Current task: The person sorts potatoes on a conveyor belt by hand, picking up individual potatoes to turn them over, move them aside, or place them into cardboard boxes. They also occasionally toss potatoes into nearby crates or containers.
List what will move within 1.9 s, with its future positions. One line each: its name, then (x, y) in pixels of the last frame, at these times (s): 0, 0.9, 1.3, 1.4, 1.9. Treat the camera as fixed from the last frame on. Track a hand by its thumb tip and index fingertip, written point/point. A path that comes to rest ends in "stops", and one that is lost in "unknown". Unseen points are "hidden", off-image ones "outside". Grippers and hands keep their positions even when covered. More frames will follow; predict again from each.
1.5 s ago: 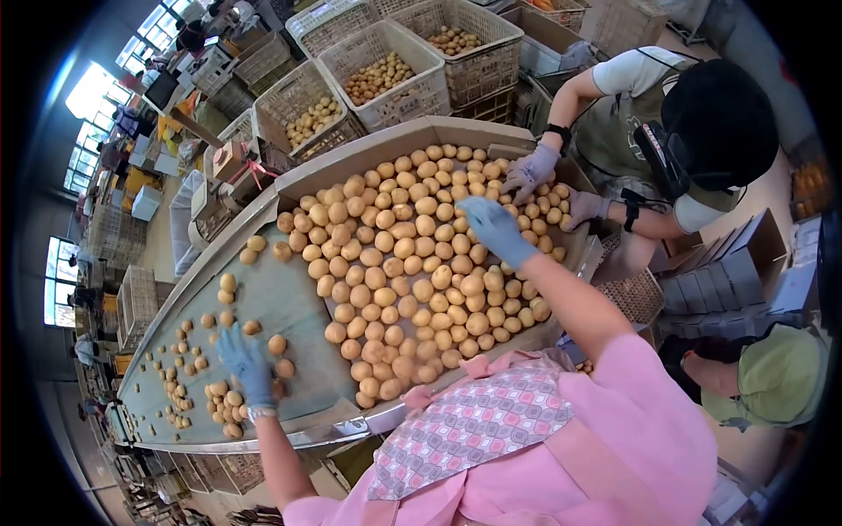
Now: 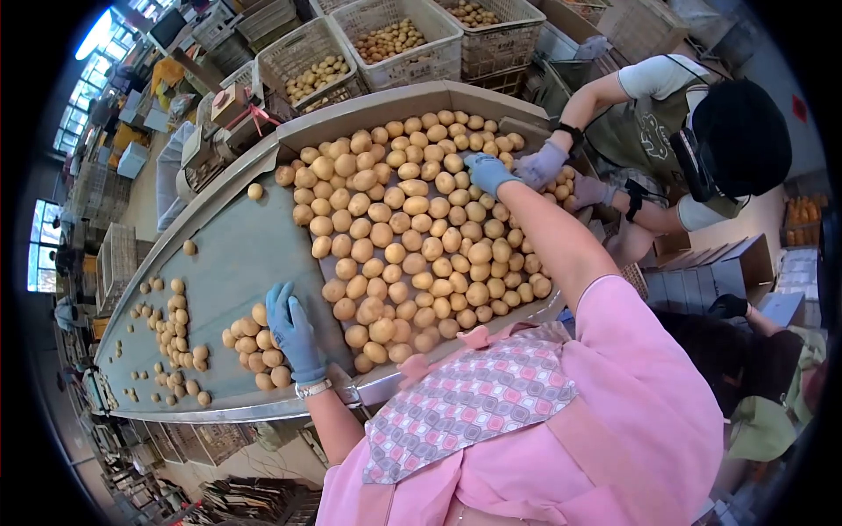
round yellow-brown potato: hidden (425, 190) (410, 189) (388, 237) hidden
small bunch of potatoes: (257, 350) (231, 331) (223, 316) (223, 316) hidden
left hand: (295, 300)/(289, 285) (280, 286)/(266, 264) (358, 268)/(378, 241) (343, 267)/(365, 244) (221, 133)/(214, 125)
right hand: (473, 171)/(468, 166) (422, 196)/(415, 182) (405, 203)/(402, 181) (405, 244)/(395, 211) (511, 296)/(506, 275)

